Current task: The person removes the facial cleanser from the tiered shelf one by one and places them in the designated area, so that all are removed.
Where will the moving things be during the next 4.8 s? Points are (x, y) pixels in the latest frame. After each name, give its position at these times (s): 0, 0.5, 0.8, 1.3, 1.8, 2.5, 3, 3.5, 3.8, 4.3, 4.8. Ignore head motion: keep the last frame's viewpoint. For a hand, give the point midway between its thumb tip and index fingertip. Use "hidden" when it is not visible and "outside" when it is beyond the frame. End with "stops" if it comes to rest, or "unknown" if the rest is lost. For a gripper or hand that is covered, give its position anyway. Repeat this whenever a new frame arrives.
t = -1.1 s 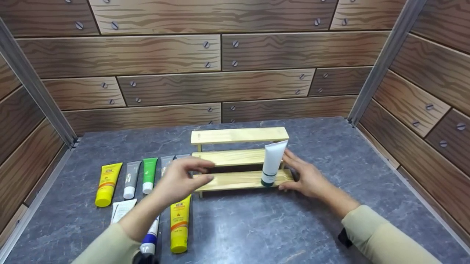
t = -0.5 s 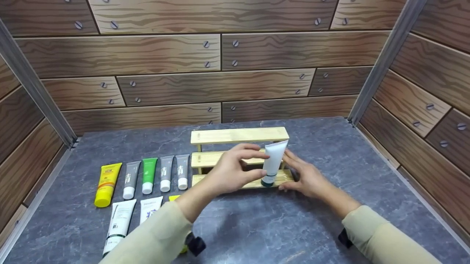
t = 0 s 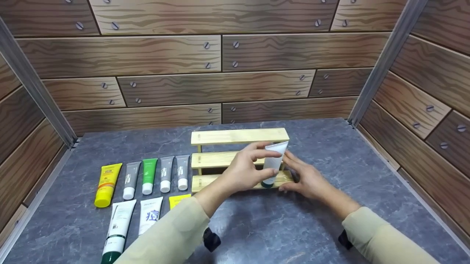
white cleanser tube with dark green cap: (272, 164) (273, 164) (273, 164) (264, 170) (232, 168) (189, 164) (164, 170) (136, 181) (126, 190) (116, 206) (99, 219)
left hand: (285, 165) (284, 161) (284, 159) (274, 160) (241, 157) (195, 154) (169, 156) (144, 161) (137, 167) (132, 181) (119, 193)

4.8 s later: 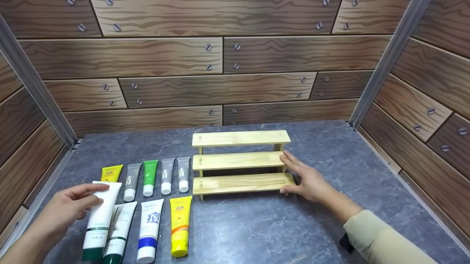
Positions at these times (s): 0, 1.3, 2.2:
white cleanser tube with dark green cap: (100, 221) (87, 236) (87, 239)
left hand: (120, 195) (110, 215) (109, 215)

